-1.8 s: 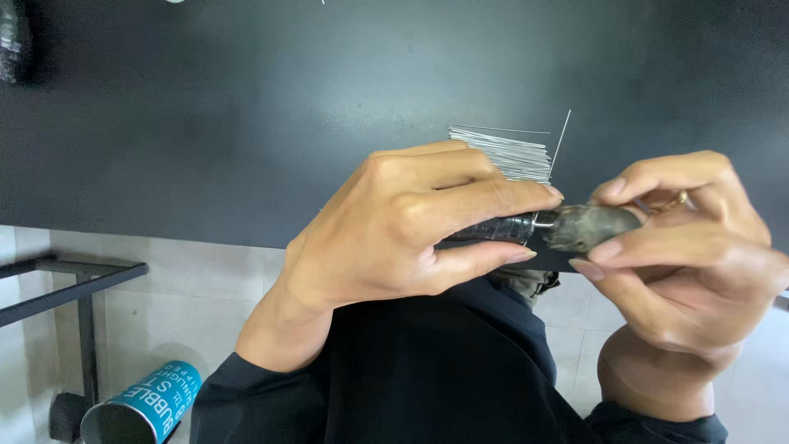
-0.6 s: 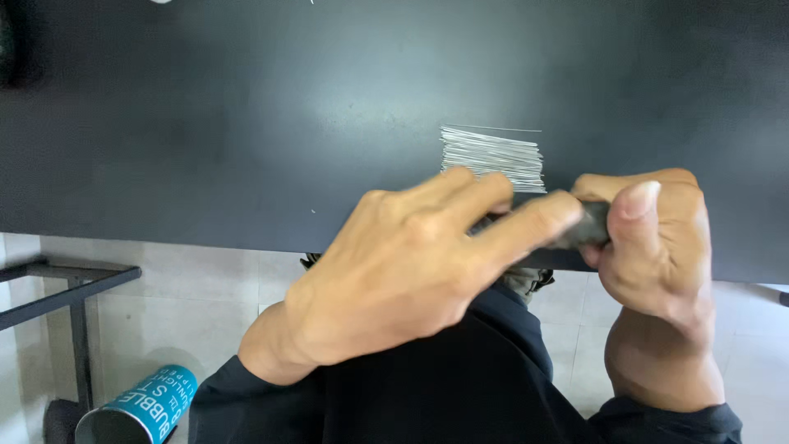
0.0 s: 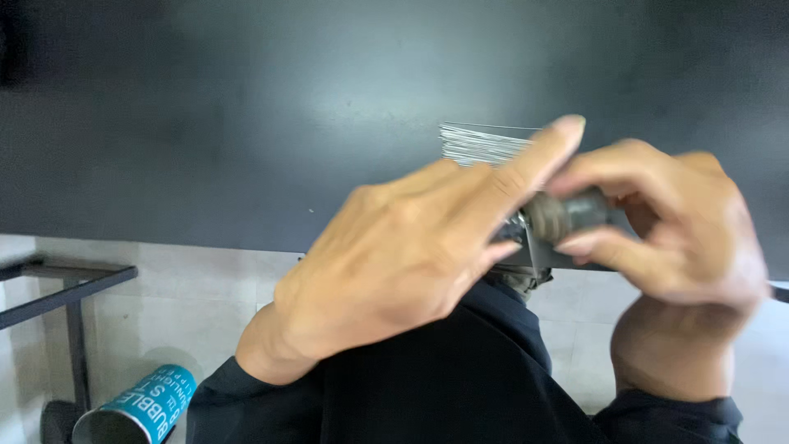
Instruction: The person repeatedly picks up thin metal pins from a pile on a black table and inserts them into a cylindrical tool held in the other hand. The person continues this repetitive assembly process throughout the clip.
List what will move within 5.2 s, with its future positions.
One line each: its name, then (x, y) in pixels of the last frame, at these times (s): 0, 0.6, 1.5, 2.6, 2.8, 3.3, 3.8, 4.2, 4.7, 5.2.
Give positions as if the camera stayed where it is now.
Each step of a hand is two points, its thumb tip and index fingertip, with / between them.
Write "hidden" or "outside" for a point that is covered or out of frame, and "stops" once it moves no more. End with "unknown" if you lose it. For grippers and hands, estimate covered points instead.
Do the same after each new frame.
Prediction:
black taped tool with metal rod: (507, 231) (502, 225) (474, 222) (374, 154) (404, 175) (466, 274) (468, 274) (478, 232) (486, 225) (493, 231)
worn olive cylindrical winding tool: (570, 215) (567, 205) (621, 186) (615, 189) (639, 183) (697, 221) (685, 217) (593, 222) (578, 223) (575, 231)
thin metal pin: (531, 244) (523, 227) (519, 220) hidden hidden hidden hidden hidden hidden hidden
thin metal pin: hidden hidden hidden hidden (510, 163) (541, 273) (540, 268) (542, 178) (540, 171) (517, 177)
left hand: (514, 257)/(559, 132) (504, 243)/(512, 196) (507, 244)/(528, 175) (419, 169)/(421, 70) (449, 196)/(464, 131) (492, 309)/(561, 247) (495, 305)/(539, 274) (522, 272)/(537, 202) (521, 244)/(533, 190) (522, 255)/(526, 200)
right hand: (564, 249)/(561, 190) (593, 291)/(564, 143) (556, 163)/(574, 153) (544, 159)/(547, 160) (558, 156)/(565, 158) (587, 224)/(585, 217) (578, 222)/(581, 216) (608, 239)/(635, 208) (565, 237)/(584, 248) (557, 268)/(615, 212)

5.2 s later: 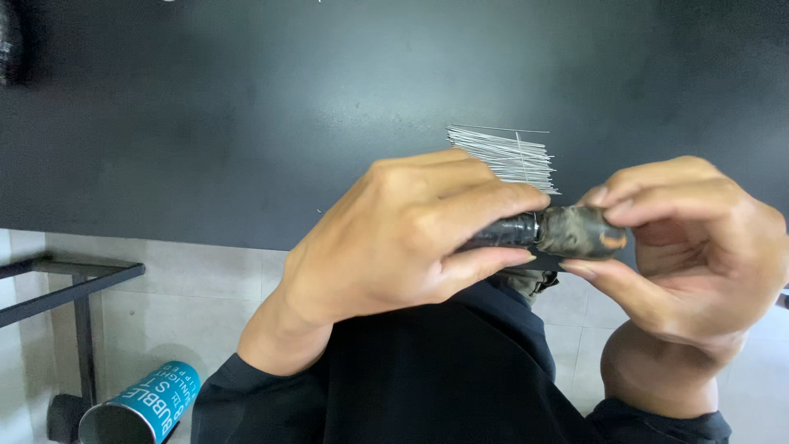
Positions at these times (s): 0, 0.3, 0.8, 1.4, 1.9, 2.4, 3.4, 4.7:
black taped tool with metal rod: (501, 232) (529, 246) (524, 233) (513, 225) (513, 226) (480, 224) (317, 105) (469, 274)
worn olive cylindrical winding tool: (582, 232) (591, 232) (582, 220) (575, 210) (576, 213) (653, 173) (608, 200) (680, 218)
thin metal pin: (524, 179) (570, 280) (550, 243) (535, 241) (536, 225) (522, 220) hidden hidden
left hand: (529, 256)/(534, 201) (523, 254)/(561, 195) (519, 241)/(595, 138) (515, 246)/(520, 197) (513, 257)/(547, 159) (511, 259)/(531, 142) (347, 122)/outside (492, 305)/(555, 255)
right hand: (563, 269)/(623, 213) (629, 308)/(588, 170) (583, 247)/(568, 191) (564, 270)/(578, 191) (564, 242)/(566, 190) (603, 182)/(672, 138) (538, 174)/(544, 167) (573, 227)/(578, 222)

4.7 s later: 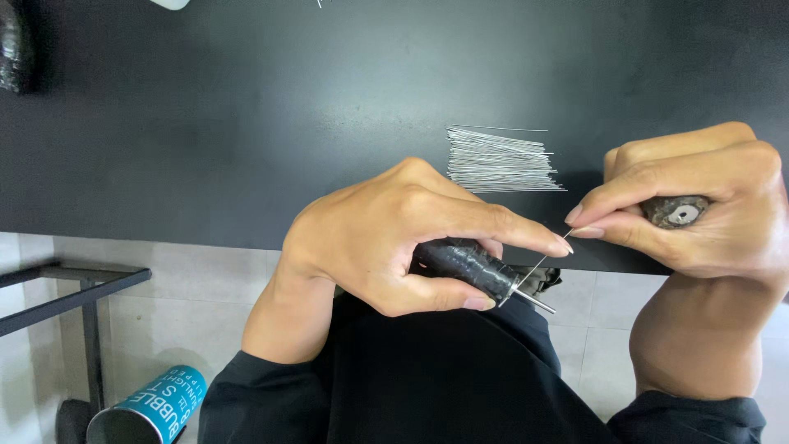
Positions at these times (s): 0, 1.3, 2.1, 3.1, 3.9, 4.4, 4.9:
black taped tool with metal rod: (469, 268) (494, 226) (520, 235) (488, 206) (522, 224) (486, 220) (438, 192)
worn olive cylindrical winding tool: (674, 210) (590, 224) (593, 231) (582, 204) (569, 214) (641, 181) (618, 184)
thin metal pin: (536, 266) (551, 169) (555, 254) (521, 172) (533, 219) (527, 214) (478, 186)
left hand: (492, 299)/(552, 247) (535, 251)/(545, 190) (530, 259)/(563, 201) (495, 210)/(553, 189) (517, 228)/(567, 124) (510, 247)/(535, 150) (463, 207)/(469, 169)
right hand: (571, 222)/(575, 216) (569, 237)/(593, 252) (663, 190)/(579, 224) (640, 162)/(598, 249) (597, 189)/(633, 237) (576, 166)/(597, 150) (560, 159)/(570, 155)

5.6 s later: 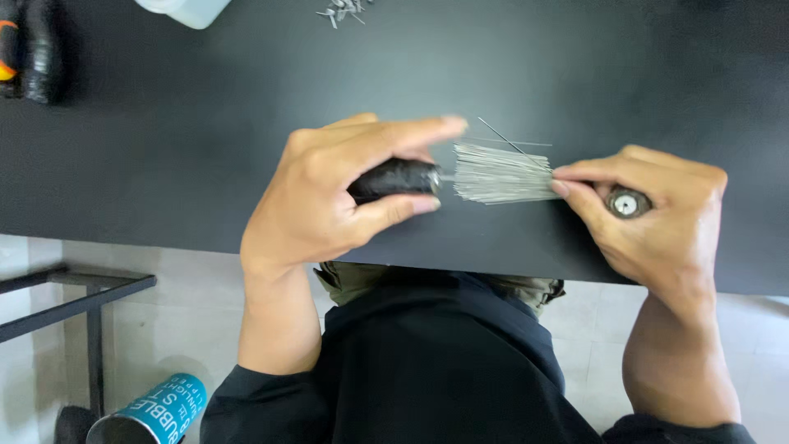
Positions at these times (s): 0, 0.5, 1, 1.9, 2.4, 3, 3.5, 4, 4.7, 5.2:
black taped tool with metal rod: (397, 179) (480, 281) (478, 281) (487, 237) (489, 232) (513, 247) (500, 234) (522, 243) (513, 238) (488, 242)
worn olive cylindrical winding tool: (627, 201) (719, 244) (693, 225) (606, 243) (586, 234) (583, 251) (592, 238) (583, 232) (578, 225) (615, 234)
thin metal pin: hidden (563, 302) (549, 277) (551, 186) (545, 178) hidden hidden (537, 262) (534, 242) (528, 239)
left hand: (441, 196)/(453, 134) (507, 317)/(572, 259) (500, 309)/(554, 271) (528, 261)/(544, 210) (525, 254)/(541, 198) (530, 279)/(538, 219) (484, 232)/(564, 229) (519, 259)/(556, 201) (514, 255)/(517, 218) (524, 289)/(530, 135)
right hand: (555, 173)/(561, 173) (618, 268)/(602, 251) (583, 232)/(591, 225) (596, 276)/(658, 221) (573, 256)/(595, 260) (592, 284)/(604, 220) (650, 198)/(603, 281) (563, 271)/(584, 212) (571, 293)/(579, 202) (590, 263)/(623, 195)

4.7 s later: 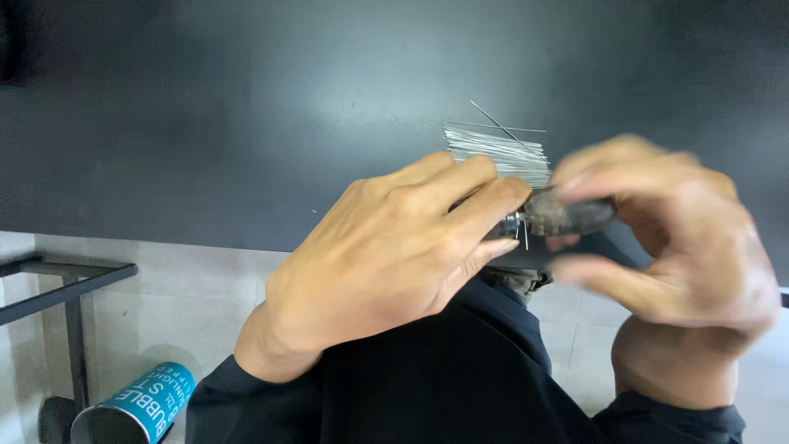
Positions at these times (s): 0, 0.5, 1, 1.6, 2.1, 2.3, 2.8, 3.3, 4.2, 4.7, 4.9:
black taped tool with metal rod: (503, 227) (477, 231) (456, 214) (301, 102) (444, 244) (464, 274) (463, 273) (473, 236) (486, 223) (529, 241) (514, 232)
worn olive cylindrical winding tool: (570, 212) (606, 221) (607, 184) (603, 184) (734, 206) (689, 221) (672, 213) (603, 196) (571, 224) (584, 232) (573, 214)
thin metal pin: (525, 231) (519, 227) (494, 207) hidden hidden hidden hidden hidden hidden hidden hidden
thin metal pin: (507, 131) (507, 131) (507, 131) (539, 188) (571, 243) (538, 285) (528, 276) (527, 193) (507, 165) (517, 228) (521, 258)
left hand: (504, 245)/(508, 206) (514, 280)/(522, 116) (480, 228)/(485, 192) (329, 114)/outside (473, 276)/(523, 221) (491, 313)/(559, 251) (494, 307)/(541, 270) (504, 265)/(536, 204) (517, 251)/(526, 189) (546, 241)/(597, 129) (510, 238)/(542, 183)
right hand: (562, 283)/(572, 188) (581, 251)/(616, 180) (532, 176)/(556, 129) (542, 149)/(540, 152) (619, 210)/(628, 199) (588, 246)/(579, 228) (571, 230)/(573, 218) (635, 202)/(644, 177) (555, 260)/(616, 210) (572, 266)/(574, 200) (632, 273)/(564, 157)

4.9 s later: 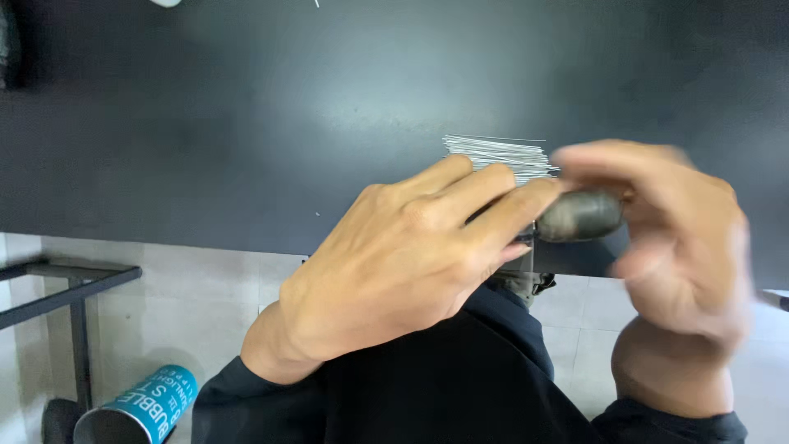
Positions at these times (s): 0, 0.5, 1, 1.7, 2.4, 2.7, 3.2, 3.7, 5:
black taped tool with metal rod: (520, 233) (520, 229) (491, 208) (487, 231) (447, 199) (283, 94) (337, 69) (373, 69) (385, 217)
worn olive cylindrical winding tool: (579, 216) (582, 214) (579, 203) (643, 200) (640, 181) (635, 184) (624, 190) (624, 189) (606, 197)
thin metal pin: (533, 257) (548, 252) (539, 242) (527, 226) (485, 189) hidden hidden hidden hidden
left hand: (517, 240)/(550, 185) (525, 242)/(583, 133) (500, 211)/(549, 185) (515, 272)/(535, 161) (474, 208)/(476, 181) (300, 107)/outside (360, 86)/(343, 54) (392, 89)/(379, 56) (424, 218)/(418, 199)
right hand: (639, 275)/(571, 160) (573, 245)/(568, 185) (643, 165)/(598, 242) (612, 235)/(676, 165) (579, 158)/(598, 165) (578, 163)/(593, 166) (570, 167)/(585, 176) (571, 170)/(584, 177) (530, 176)/(562, 148)

